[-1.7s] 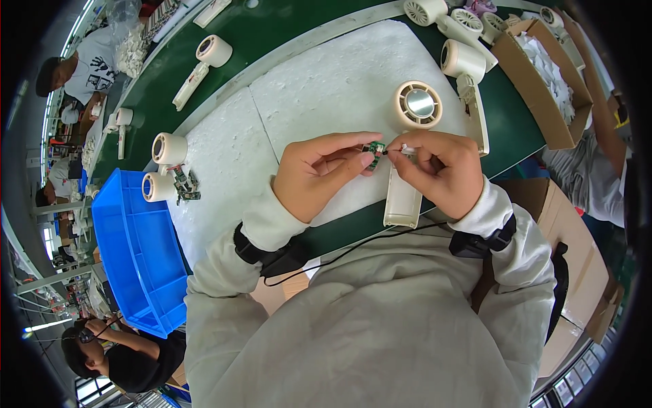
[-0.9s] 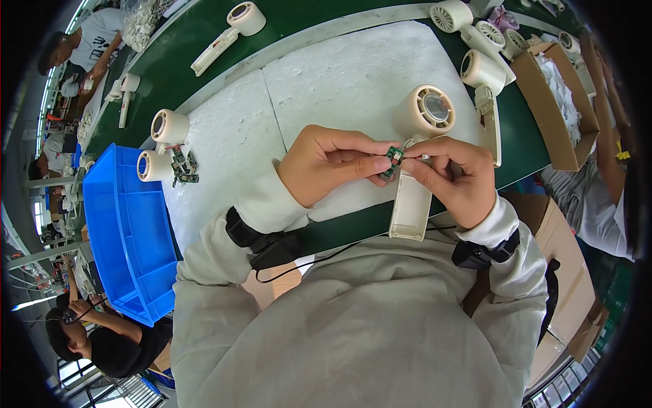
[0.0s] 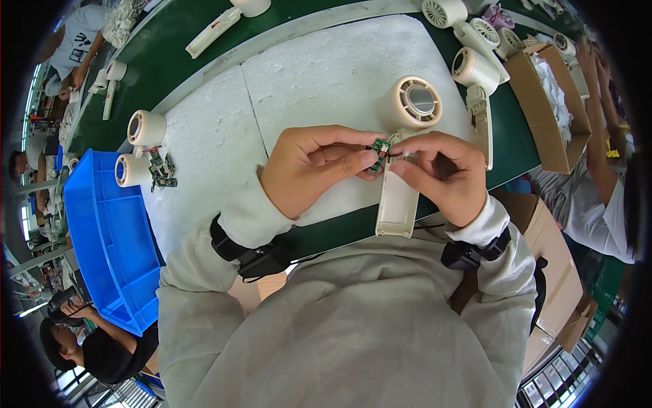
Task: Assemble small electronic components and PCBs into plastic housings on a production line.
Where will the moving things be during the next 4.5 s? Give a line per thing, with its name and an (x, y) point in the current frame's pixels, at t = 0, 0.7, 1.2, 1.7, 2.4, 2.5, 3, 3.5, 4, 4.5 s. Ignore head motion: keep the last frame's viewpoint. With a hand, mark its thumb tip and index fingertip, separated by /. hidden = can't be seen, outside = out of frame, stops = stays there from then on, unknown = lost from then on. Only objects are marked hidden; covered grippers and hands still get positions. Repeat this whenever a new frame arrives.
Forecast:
cream handheld fan housing: (404, 153) (401, 152) (401, 153) (399, 152) (389, 146) (397, 144) outside outside stops
small green circuit board: (378, 153) (377, 152) (384, 154) (386, 148) (365, 143) (367, 146) (200, 6) hidden hidden hidden
cream handheld fan housing: (228, 18) (228, 18) (228, 18) (228, 18) (228, 18) (228, 18) (228, 18) outside (451, 103) (421, 145)
left hand: (367, 161)/(381, 139) (368, 159)/(381, 140) (364, 163)/(385, 145) (365, 161)/(385, 140) (373, 178)/(387, 130) (381, 180)/(388, 127) (219, 5)/outside outside (343, 105)/(334, 99) (357, 142)/(337, 139)
right hand: (397, 172)/(395, 152) (399, 169)/(394, 160) (402, 162)/(400, 154) (400, 157)/(397, 149) (386, 156)/(389, 147) (387, 155)/(391, 142) (362, 160)/(368, 145) (356, 160)/(363, 146) (378, 150)/(379, 117) (375, 153)/(378, 134)

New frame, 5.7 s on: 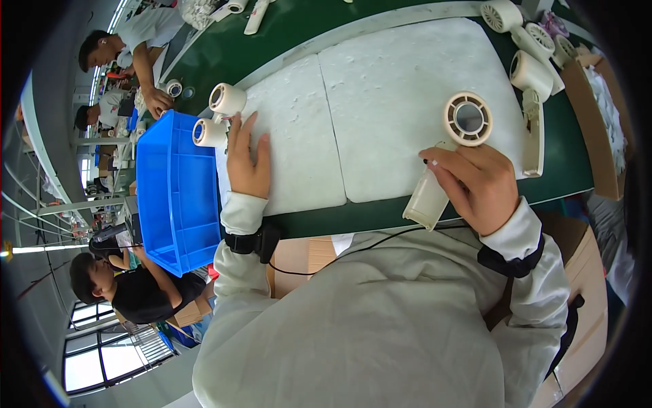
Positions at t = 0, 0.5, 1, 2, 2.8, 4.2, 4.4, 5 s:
cream handheld fan housing: (446, 161) (451, 154) (456, 153) (468, 151) (463, 173) (460, 143) stops
small green circuit board: hidden hidden hidden (432, 139) (432, 169) (430, 138) (436, 143) (439, 144)
small green circuit board: hidden (273, 140) (314, 111) stops
small green circuit board: hidden (266, 150) (299, 149) stops
left hand: (268, 139)/(251, 116) (280, 143)/(275, 123) (420, 144)/(436, 125) (425, 150)/(439, 131) (417, 174)/(440, 159) (419, 141)/(433, 124) (422, 149)/(441, 129) (422, 153)/(441, 135)
right hand: (440, 166)/(429, 155) (445, 166)/(435, 152) (452, 154)/(452, 140) (450, 153)/(454, 144) (443, 180)/(446, 168) (454, 159)/(449, 144) (460, 155)/(457, 145) (456, 156)/(457, 144)

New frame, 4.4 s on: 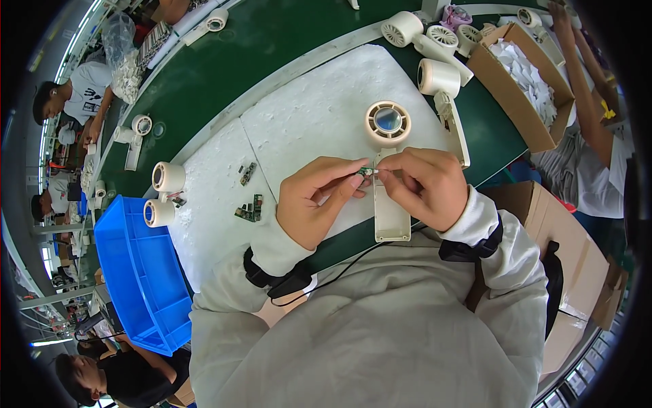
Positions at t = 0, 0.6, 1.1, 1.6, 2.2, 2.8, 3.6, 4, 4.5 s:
cream handheld fan housing: (390, 168) (389, 170) (384, 170) (391, 167) (325, 31) outside hidden hidden hidden
cream handheld fan housing: (137, 141) (137, 141) (137, 141) (137, 141) (137, 141) (137, 141) (137, 141) (180, 82) (186, 79)
small green circuit board: (257, 205) (257, 205) (257, 205) (257, 205) (257, 205) (257, 205) (188, 119) hidden hidden
left hand: (354, 183)/(367, 160) (354, 186)/(368, 165) (355, 186)/(368, 162) (356, 191)/(363, 155) (289, 22)/(300, 25) (274, 121)/(275, 101) (184, 121)/(187, 110) (174, 92)/(161, 99) (175, 94)/(164, 100)
right hand: (390, 177)/(385, 169) (386, 179)/(384, 168) (377, 182)/(379, 175) (380, 181)/(382, 174) (354, 192)/(356, 172) (363, 196)/(362, 182) (374, 189)/(371, 178) stops

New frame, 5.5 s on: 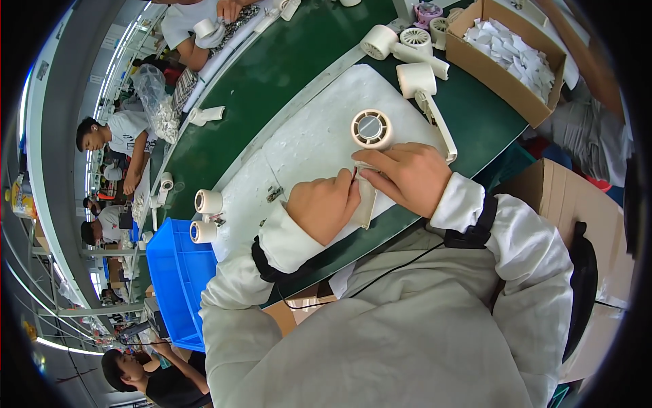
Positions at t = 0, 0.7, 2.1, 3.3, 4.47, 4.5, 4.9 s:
cream handheld fan housing: (367, 165) (380, 176) hidden (388, 185) (428, 193) (429, 192) (434, 193)
small green circuit board: hidden (342, 191) (360, 190) (361, 194) (374, 200) (374, 200) (378, 203)
left hand: (361, 190)/(340, 195) (354, 200)/(353, 192) (355, 204)/(364, 183) (359, 206)/(368, 187) (369, 211)/(379, 190) (368, 211)/(379, 190) (372, 215)/(383, 196)
right hand: (371, 175)/(363, 158) (376, 193)/(373, 187) unknown

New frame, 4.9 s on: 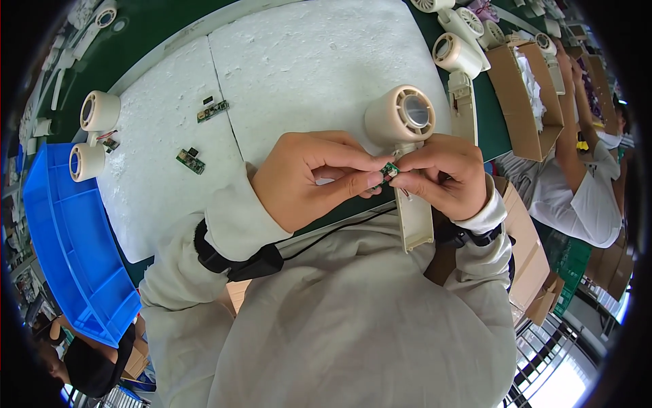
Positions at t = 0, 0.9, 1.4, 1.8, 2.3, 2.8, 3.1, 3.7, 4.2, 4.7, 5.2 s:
cream handheld fan housing: (410, 165) (396, 151) (402, 151) (402, 151) (409, 152) (414, 155) (421, 162) (435, 182) (450, 185) (453, 174) (446, 133)
small green circuit board: (388, 171) (370, 136) (373, 142) (379, 145) (375, 141) (374, 145) (374, 147) (364, 157) (384, 144) (388, 128) (375, 86)
left hand: (366, 180)/(392, 163) (355, 147)/(366, 128) (357, 152)/(371, 132) (353, 154)/(376, 137) (358, 157)/(377, 136) (350, 153)/(374, 136) (350, 154)/(374, 134) (345, 170)/(363, 145) (359, 164)/(387, 137) (396, 169)/(406, 97) (382, 131)/(386, 68)
right hand: (395, 182)/(400, 169) (383, 168)/(378, 160) (392, 153)/(393, 144) (389, 159)/(391, 149) (391, 152)/(396, 143) (393, 153)/(394, 143) (392, 156)/(392, 146) (387, 163)/(387, 156) (387, 163)/(391, 155) (402, 141)/(405, 136) (418, 144)/(423, 137)

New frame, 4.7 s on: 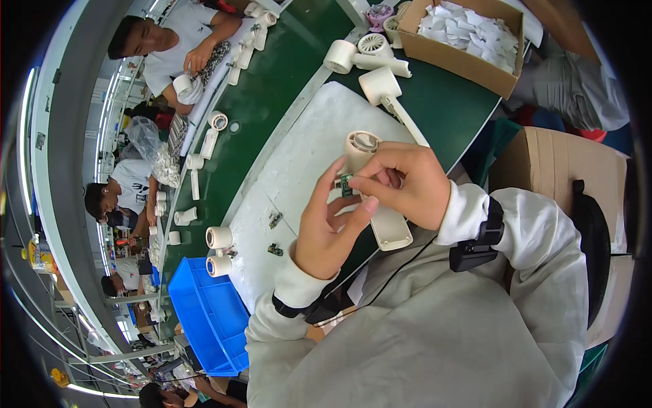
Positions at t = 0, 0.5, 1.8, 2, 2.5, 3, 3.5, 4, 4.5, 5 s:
cream handheld fan housing: (375, 189) (356, 168) (246, 69) stops
small green circuit board: (345, 185) (328, 165) hidden hidden hidden hidden hidden hidden hidden hidden
cream handheld fan housing: (213, 134) (213, 134) (229, 110) (232, 107) (237, 108) (244, 95) (253, 82) (251, 92) (359, 206) (357, 207)
left hand: (368, 205)/(344, 158) (346, 188)/(334, 146) (227, 120)/(213, 115) (239, 128)/(225, 123) (238, 126)/(228, 123) (246, 114)/(232, 104) (250, 96)/(243, 86) (260, 96)/(259, 105) (368, 219)/(360, 206) (354, 214)/(341, 213)
right hand: (361, 185)/(364, 180) (362, 182)/(365, 175) (372, 208)/(369, 203) (374, 206)/(372, 201) (371, 206)/(369, 201) (370, 200)/(367, 196) (374, 199)/(372, 194) (371, 194)/(360, 188) (372, 189)/(353, 174) (367, 214)/(358, 202)

